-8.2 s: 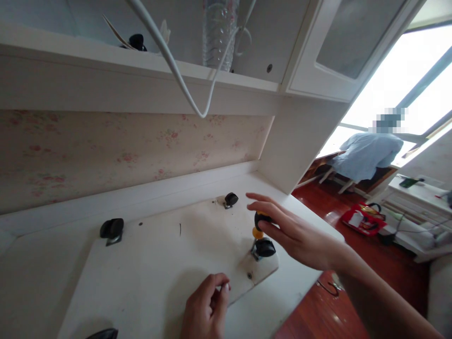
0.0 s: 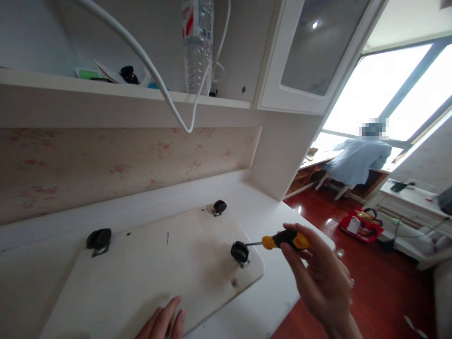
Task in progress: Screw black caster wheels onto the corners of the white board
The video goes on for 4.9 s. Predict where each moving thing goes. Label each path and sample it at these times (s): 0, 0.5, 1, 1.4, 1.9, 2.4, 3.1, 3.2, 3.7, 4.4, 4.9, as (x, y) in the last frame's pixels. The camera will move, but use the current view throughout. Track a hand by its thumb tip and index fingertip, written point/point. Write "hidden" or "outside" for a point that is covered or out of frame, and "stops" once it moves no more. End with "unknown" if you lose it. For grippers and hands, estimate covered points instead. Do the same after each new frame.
yellow and black screwdriver: (277, 241) (292, 247) (275, 245) (268, 242) (250, 248) (248, 243) (245, 238) (248, 238) (244, 237) (245, 238) (249, 238)
right hand: (288, 250)/(296, 226) (302, 247)/(311, 222) (283, 239)/(286, 216) (274, 233)/(276, 212) (258, 233)/(248, 215) (253, 226)/(243, 210) (250, 221)/(242, 220) (253, 224)/(240, 211) (249, 224)/(240, 212) stops

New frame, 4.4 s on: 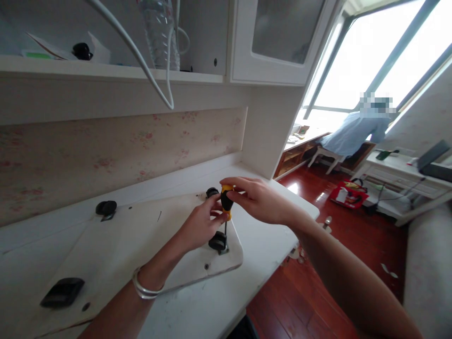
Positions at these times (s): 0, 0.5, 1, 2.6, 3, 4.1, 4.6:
yellow and black screwdriver: (227, 209) (230, 209) (227, 210) (218, 209) (216, 207) hidden hidden
white board with black caster wheels: (147, 249) (147, 249) (147, 249) (147, 249) (147, 249) hidden (187, 199)
left hand: (231, 215)/(230, 202) (233, 216)/(230, 207) (233, 217)/(232, 206) (150, 248)/(146, 234) unknown
right hand: (225, 194)/(221, 186) (224, 195)/(223, 188) (223, 196)/(216, 188) (218, 204)/(214, 184) (218, 204)/(216, 184) unknown

